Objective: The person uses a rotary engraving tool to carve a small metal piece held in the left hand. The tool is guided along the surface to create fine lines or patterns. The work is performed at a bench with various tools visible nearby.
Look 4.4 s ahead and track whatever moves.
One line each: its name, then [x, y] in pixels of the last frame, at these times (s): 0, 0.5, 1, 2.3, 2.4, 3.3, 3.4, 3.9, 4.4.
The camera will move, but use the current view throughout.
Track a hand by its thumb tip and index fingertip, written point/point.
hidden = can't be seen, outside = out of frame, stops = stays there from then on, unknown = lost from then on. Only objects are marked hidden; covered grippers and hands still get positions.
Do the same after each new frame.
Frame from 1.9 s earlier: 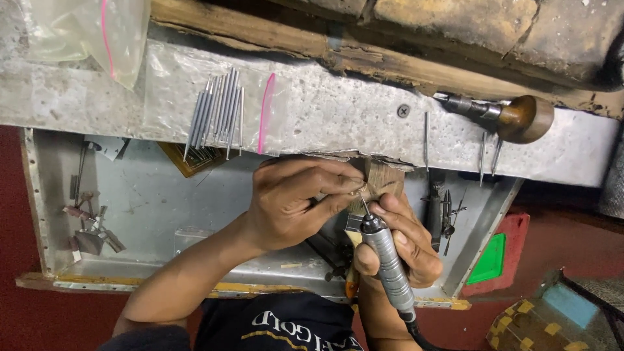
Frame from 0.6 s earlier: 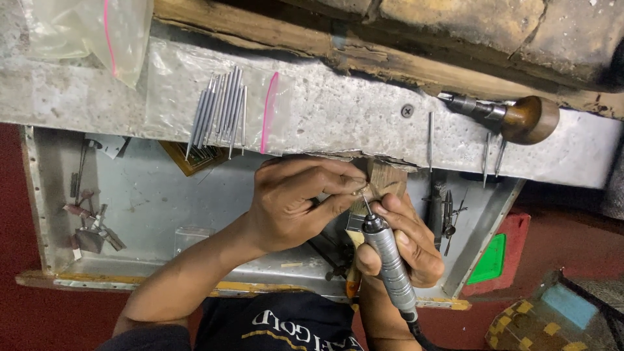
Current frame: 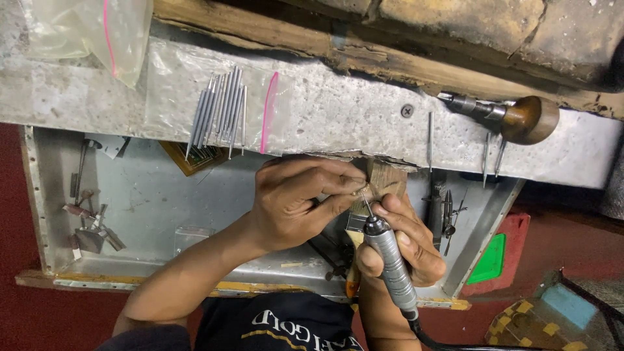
left hand: [360, 192]/[352, 188] [360, 191]/[360, 183] [359, 194]/[359, 185] [359, 195]/[358, 184] [359, 196]/[356, 186] [360, 190]/[360, 180] stops
right hand: [366, 262]/[403, 242] [357, 265]/[393, 246] [357, 263]/[393, 244] [356, 266]/[394, 247] [355, 264]/[394, 248] [362, 267]/[393, 244] [360, 267]/[393, 244] [357, 263]/[388, 242] [359, 265]/[392, 244]

